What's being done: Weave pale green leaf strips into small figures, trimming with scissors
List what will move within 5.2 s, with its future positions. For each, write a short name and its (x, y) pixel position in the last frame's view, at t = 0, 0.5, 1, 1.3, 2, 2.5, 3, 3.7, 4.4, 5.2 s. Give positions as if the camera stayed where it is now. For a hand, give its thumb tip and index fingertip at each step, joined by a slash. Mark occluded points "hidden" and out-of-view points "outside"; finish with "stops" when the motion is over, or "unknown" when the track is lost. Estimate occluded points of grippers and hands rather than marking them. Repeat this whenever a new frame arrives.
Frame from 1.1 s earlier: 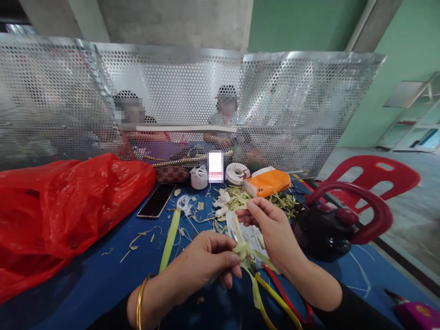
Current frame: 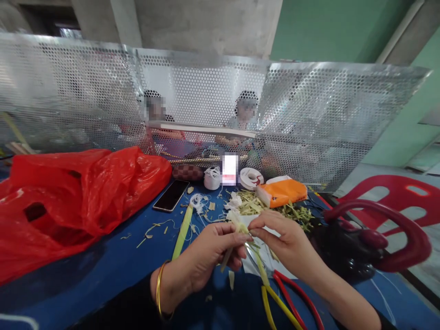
pale green woven leaf figure: (243, 230) (236, 222) (235, 220) (234, 221) (231, 221) (236, 223) (239, 224) (237, 227) (239, 226) (248, 240)
left hand: (251, 236)/(246, 244) (246, 226)/(247, 231) (249, 228)/(250, 231) (248, 227)/(249, 229) (240, 218)/(241, 219) (247, 229)/(245, 220) (241, 227)/(246, 227) (248, 229)/(248, 231) (244, 223)/(242, 228) (257, 244)/(254, 250)
right hand: (252, 227)/(251, 235) (263, 222)/(254, 218) (241, 255)/(228, 248) (242, 272)/(229, 267) (230, 283)/(223, 286) (250, 230)/(248, 226) (248, 231)/(248, 240) (246, 233)/(249, 246) (254, 229)/(259, 244) (248, 225)/(252, 234)

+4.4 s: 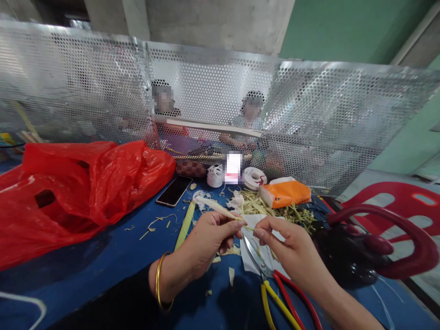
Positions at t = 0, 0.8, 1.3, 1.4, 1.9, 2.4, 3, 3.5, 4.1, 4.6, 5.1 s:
pale green woven leaf figure: (243, 224) (251, 238) (245, 240) (249, 237) (250, 241) (249, 233) (249, 234) (241, 220) (243, 227) (240, 219) (242, 221)
left hand: (248, 221)/(245, 226) (260, 242)/(256, 248) (254, 255)/(251, 271) (259, 252)/(258, 269) (265, 269)/(261, 280) (249, 224)/(257, 238) (254, 231)/(258, 243) (252, 225)/(251, 216) (257, 227)/(254, 224) (252, 222)/(246, 215) (250, 222)/(248, 212)
right hand: (257, 227)/(261, 243) (251, 223)/(255, 232) (243, 237)/(244, 238) (247, 234)/(251, 243) (247, 240)/(254, 250) (256, 220)/(256, 237) (256, 220)/(252, 221) (241, 238)/(231, 232) (246, 248)/(245, 264) (252, 242)/(248, 234) (253, 243)/(250, 232)

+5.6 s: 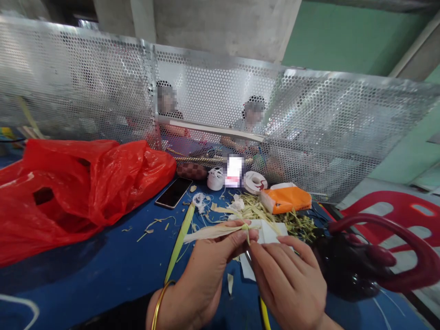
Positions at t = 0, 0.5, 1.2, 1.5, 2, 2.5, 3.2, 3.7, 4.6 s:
pale green woven leaf figure: (245, 229) (244, 228) (250, 234) (251, 235) (250, 247) (256, 251) (249, 236) (244, 224) (245, 228)
left hand: (255, 231)/(251, 222) (256, 230)/(255, 225) (254, 234)/(254, 251) (253, 232)/(254, 250) (268, 267)/(259, 293) (266, 276)/(272, 299) (253, 226)/(254, 240) (247, 219)/(254, 221) (254, 230)/(246, 225)
right hand: (259, 253)/(248, 246) (266, 240)/(259, 229) (263, 243)/(259, 253) (264, 244)/(262, 254) (252, 247)/(252, 250) (251, 245)/(259, 254) (253, 241)/(256, 254) (270, 239)/(265, 234) (246, 251)/(248, 271)

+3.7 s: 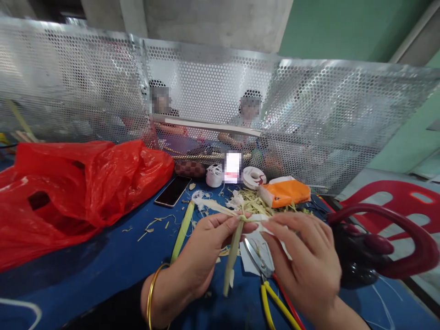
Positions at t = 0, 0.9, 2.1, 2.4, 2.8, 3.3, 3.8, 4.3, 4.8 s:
pale green woven leaf figure: (242, 219) (243, 223) (242, 221) (244, 227) (249, 231) (251, 232) (248, 241) (251, 244) (245, 238)
left hand: (245, 214)/(252, 216) (252, 225)/(244, 220) (240, 216)/(248, 218) (249, 223)/(246, 224) (255, 227)/(253, 245) (255, 227)/(251, 249) (259, 244)/(260, 250) (261, 263)/(260, 278) (252, 224)/(256, 243)
right hand: (268, 233)/(263, 228) (244, 246)/(247, 265) (261, 230)/(259, 223) (254, 235)/(252, 246) (253, 225)/(248, 228) (255, 227)/(258, 238) (264, 217)/(262, 208) (248, 236)/(250, 243) (272, 221)/(265, 221)

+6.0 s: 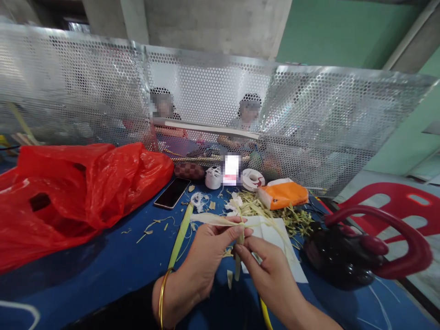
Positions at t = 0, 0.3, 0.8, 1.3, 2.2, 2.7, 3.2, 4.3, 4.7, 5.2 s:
pale green woven leaf figure: (241, 229) (236, 224) (231, 219) (252, 253) (247, 298) (255, 314) (238, 293) (246, 305) (243, 310) (249, 303)
left hand: (248, 226)/(244, 221) (242, 221)/(239, 219) (238, 216)/(236, 216) (263, 255)/(251, 261) (255, 294)/(250, 309) (259, 324)/outside (241, 287)/(250, 287) (262, 307)/(257, 310) (261, 306)/(258, 308) (251, 292)/(253, 295)
right hand: (237, 245)/(239, 264) (236, 248)/(238, 263) (260, 229)/(256, 235) (256, 238)/(259, 252) (261, 293)/(249, 288) (261, 311)/(262, 319) outside outside outside (260, 290)/(260, 304)

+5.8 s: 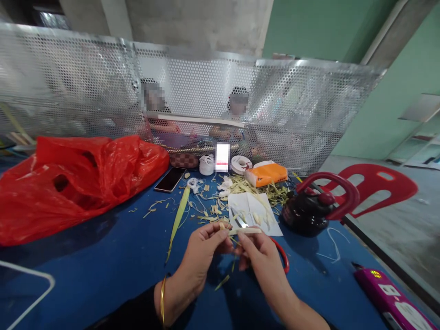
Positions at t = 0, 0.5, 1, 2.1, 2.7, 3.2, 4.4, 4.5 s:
pale green woven leaf figure: (230, 231) (230, 237) (235, 240) (231, 236) (232, 236) (235, 236) (238, 253) (238, 253)
left hand: (233, 229)/(231, 228) (237, 239)/(230, 238) (244, 244)/(239, 246) (235, 238)/(231, 237) (238, 239)/(233, 239) (238, 239)/(232, 238) (236, 252)/(239, 261) (235, 254)/(240, 262)
right hand: (238, 232)/(239, 239) (243, 239)/(235, 241) (240, 235)/(242, 244) (242, 244)/(235, 237) (244, 232)/(245, 244) (245, 239)/(247, 250) (240, 240)/(242, 248) (241, 239)/(243, 248)

